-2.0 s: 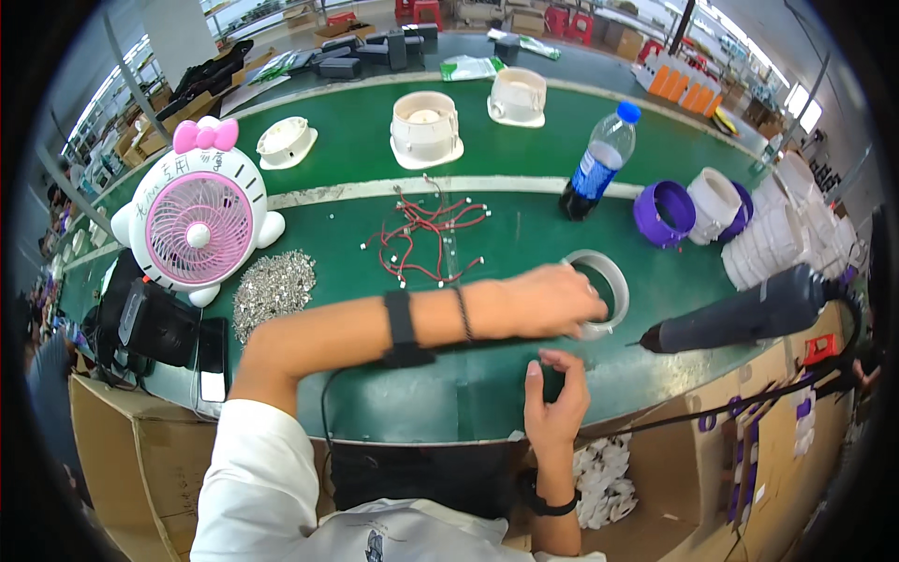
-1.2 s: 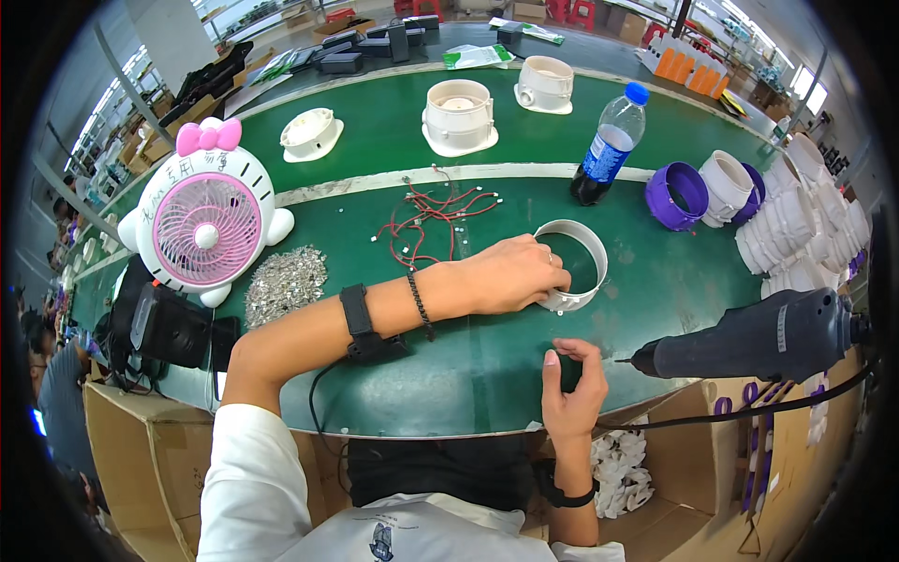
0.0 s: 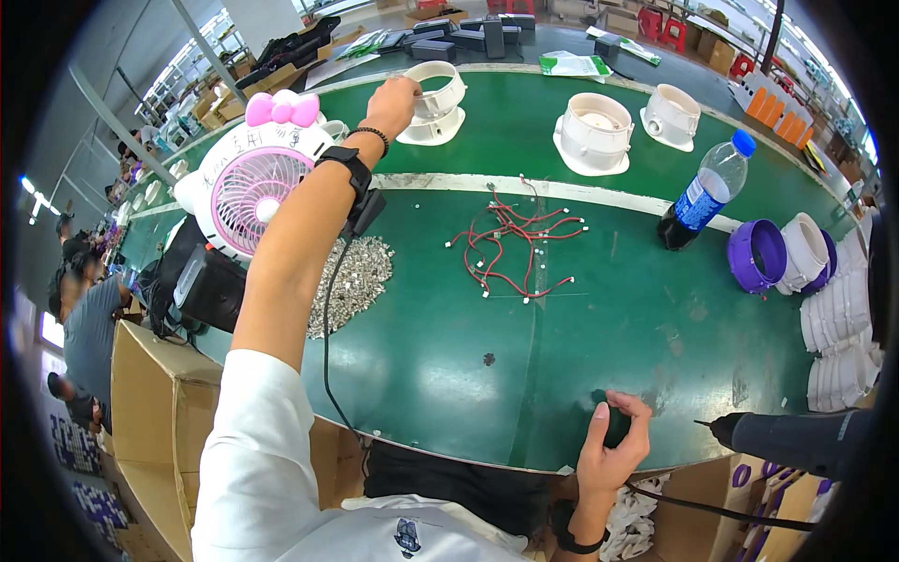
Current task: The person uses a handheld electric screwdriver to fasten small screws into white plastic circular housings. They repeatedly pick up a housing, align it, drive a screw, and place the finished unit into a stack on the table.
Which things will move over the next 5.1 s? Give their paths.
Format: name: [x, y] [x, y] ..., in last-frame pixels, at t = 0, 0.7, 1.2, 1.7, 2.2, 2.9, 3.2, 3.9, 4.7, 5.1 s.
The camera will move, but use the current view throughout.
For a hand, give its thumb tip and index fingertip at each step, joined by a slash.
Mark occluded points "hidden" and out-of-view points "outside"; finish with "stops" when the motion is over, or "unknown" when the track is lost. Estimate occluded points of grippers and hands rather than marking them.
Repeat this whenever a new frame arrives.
white plastic ring housing: [434, 89] [449, 98] [465, 97] [479, 96] [498, 98] [521, 99] [534, 99] [562, 101] [581, 131] [581, 131]
white plastic ring housing: [333, 133] [333, 133] [333, 133] [333, 133] [333, 133] [333, 133] [333, 133] [333, 133] [333, 133] [401, 130]
dark electric screwdriver: [801, 440] [801, 440] [801, 440] [801, 440] [801, 440] [801, 440] [801, 440] [801, 440] [801, 440] [812, 419]
left hand: [406, 99]/[416, 97] [439, 103]/[441, 100] [455, 102]/[458, 98] [473, 101]/[478, 98] [496, 102]/[500, 99] [523, 106]/[527, 102] [533, 101]/[539, 97] [558, 108]/[566, 106] [516, 112]/[513, 88] [464, 157]/[468, 142]
right hand: [603, 408]/[617, 398] [604, 407]/[617, 399] [604, 407]/[617, 398] [604, 408]/[617, 398] [603, 409]/[617, 398] [601, 409]/[617, 397] [601, 410]/[617, 397] [599, 410]/[617, 397] [612, 418]/[653, 411] [760, 402]/[819, 367]

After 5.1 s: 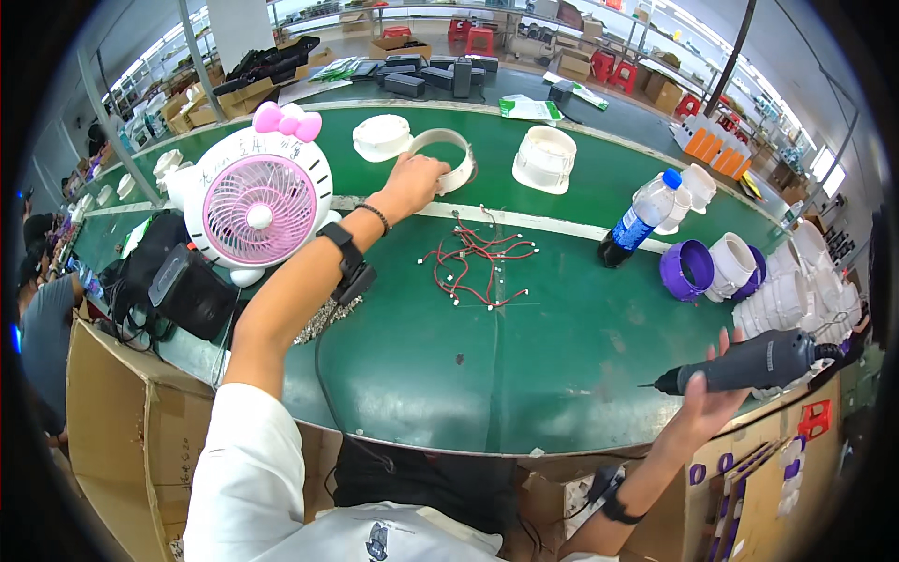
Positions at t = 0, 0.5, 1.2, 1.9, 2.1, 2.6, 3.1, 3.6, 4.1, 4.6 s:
white plastic ring housing: [441, 160] [446, 374] [433, 362] [446, 362] [443, 364] [427, 363] stops
dark electric screwdriver: [744, 365] [624, 411] [541, 402] [512, 387] [521, 392] [551, 395] [534, 387] [534, 386] [553, 391] [553, 385]
red wire with small circuit board: hidden [459, 394] [478, 385] [481, 388] [481, 387] [474, 387] [462, 395] stops
left hand: [440, 188]/[444, 175] [410, 421]/[442, 415] [464, 419]/[469, 397] [466, 421]/[473, 402] [466, 421]/[474, 401] [450, 409]/[455, 393] [428, 403]/[442, 391] [429, 409]/[444, 394] [443, 414]/[449, 395] [443, 413]/[448, 397]
right hand: [700, 370]/[750, 344] [633, 400]/[652, 358] [544, 396]/[542, 374] [472, 376]/[490, 360] [470, 378]/[491, 364] [517, 379]/[512, 355] [475, 367]/[477, 351] [457, 364]/[460, 351] [473, 363]/[471, 349] [431, 359]/[455, 355]

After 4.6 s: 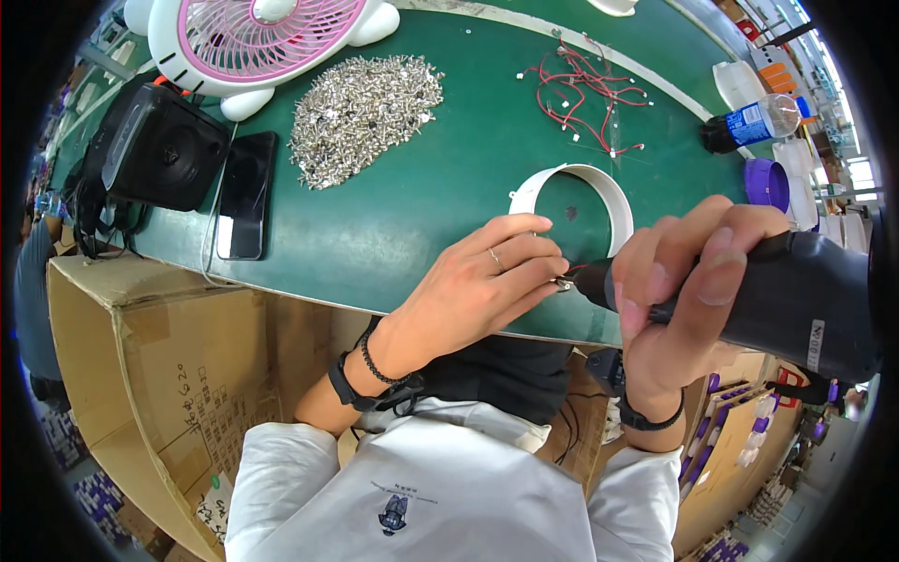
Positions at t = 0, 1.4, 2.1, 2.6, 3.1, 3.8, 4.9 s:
white plastic ring housing: [570, 225] [591, 232] [695, 213] [706, 18] [695, 29] [711, 39] [798, 92]
dark electric screwdriver: [737, 292] [848, 333] stops
white plastic fan blade: hidden [557, 1] [557, 1] [557, 1] [557, 1] [557, 1] [707, 507]
left hand: [543, 289]/[560, 271] [533, 289]/[564, 281] [636, 249]/[678, 229] [706, 22]/[704, 20] [697, 38]/[696, 37] [712, 45]/[719, 34] [693, 507]/[727, 444]
right hand: [723, 256]/[707, 242] [579, 280]/[605, 255] [663, 265]/[688, 254] [657, 265]/[690, 241] [659, 271]/[684, 249] [655, 267]/[681, 247] [669, 242]/[689, 230]

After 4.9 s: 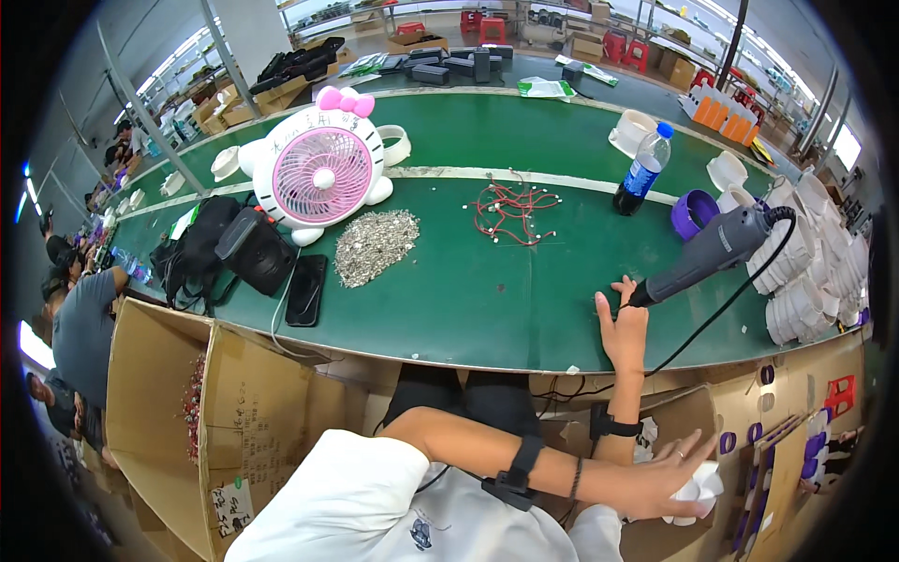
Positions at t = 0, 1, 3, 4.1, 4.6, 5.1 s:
white plastic ring housing: [391, 145] [484, 197] [499, 288] stops
dark electric screwdriver: [705, 256] [712, 295] [612, 295] [613, 309] [620, 310] [639, 315]
left hand: [690, 506]/[709, 437] [507, 246]/[510, 225] [529, 349]/[533, 332] [514, 348]/[514, 333] stops
right hand: [602, 297]/[620, 284] [694, 273]/[714, 255] [566, 264]/[576, 255] [564, 264]/[564, 256] [558, 265]/[560, 260] [584, 268]/[590, 250]

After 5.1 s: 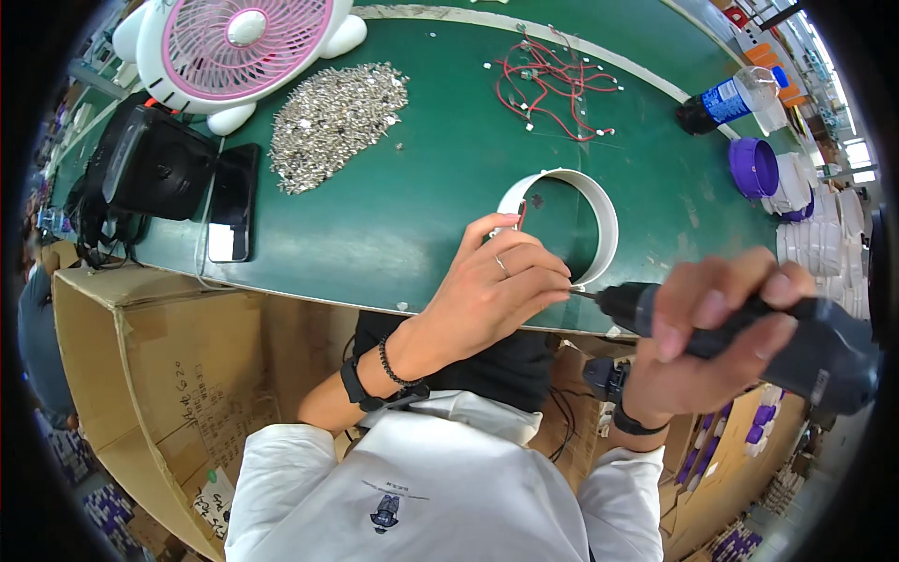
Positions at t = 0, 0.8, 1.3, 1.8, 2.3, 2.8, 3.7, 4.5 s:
white plastic ring housing: [558, 229] [563, 222] [570, 229] [572, 207] [562, 211] [493, 189] [265, 76] outside
dark electric screwdriver: [744, 332] [802, 373] stops
red wire with small circuit board: [521, 215] [529, 220] [572, 122] hidden hidden hidden hidden hidden
left hand: [554, 298]/[562, 284] [552, 296]/[574, 280] [581, 62]/[575, 36] [561, 279]/[583, 258] [541, 293]/[578, 274] [467, 279]/[512, 264] [292, 147]/[287, 151] outside
right hand: [787, 338]/[778, 272] [583, 275]/[592, 253] [578, 282]/[624, 231] [623, 255]/[635, 226] [621, 240]/[619, 214] [570, 212]/[568, 195] [400, 102]/[400, 66] [629, 273]/[652, 249]

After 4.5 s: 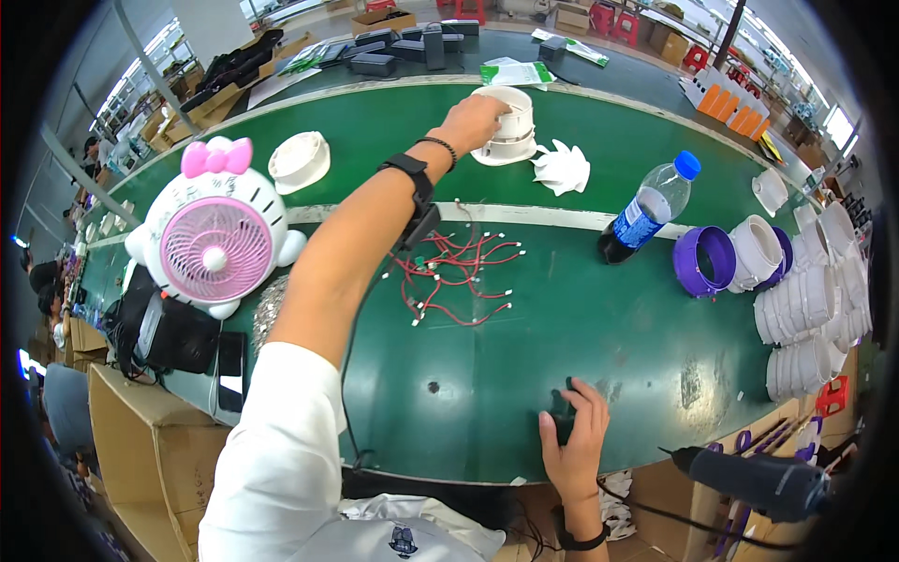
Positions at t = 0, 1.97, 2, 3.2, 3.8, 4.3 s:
white plastic ring housing: [503, 114] [570, 122] [572, 121] [608, 126] [619, 131] [647, 141]
white plastic fan blade: [562, 167] [562, 167] [562, 167] [562, 167] [562, 167] [680, 178]
left hand: [499, 124]/[508, 112] [585, 129]/[595, 116] [593, 128]/[604, 111] [611, 150]/[632, 139] [624, 157]/[647, 135] [678, 216]/[678, 206]

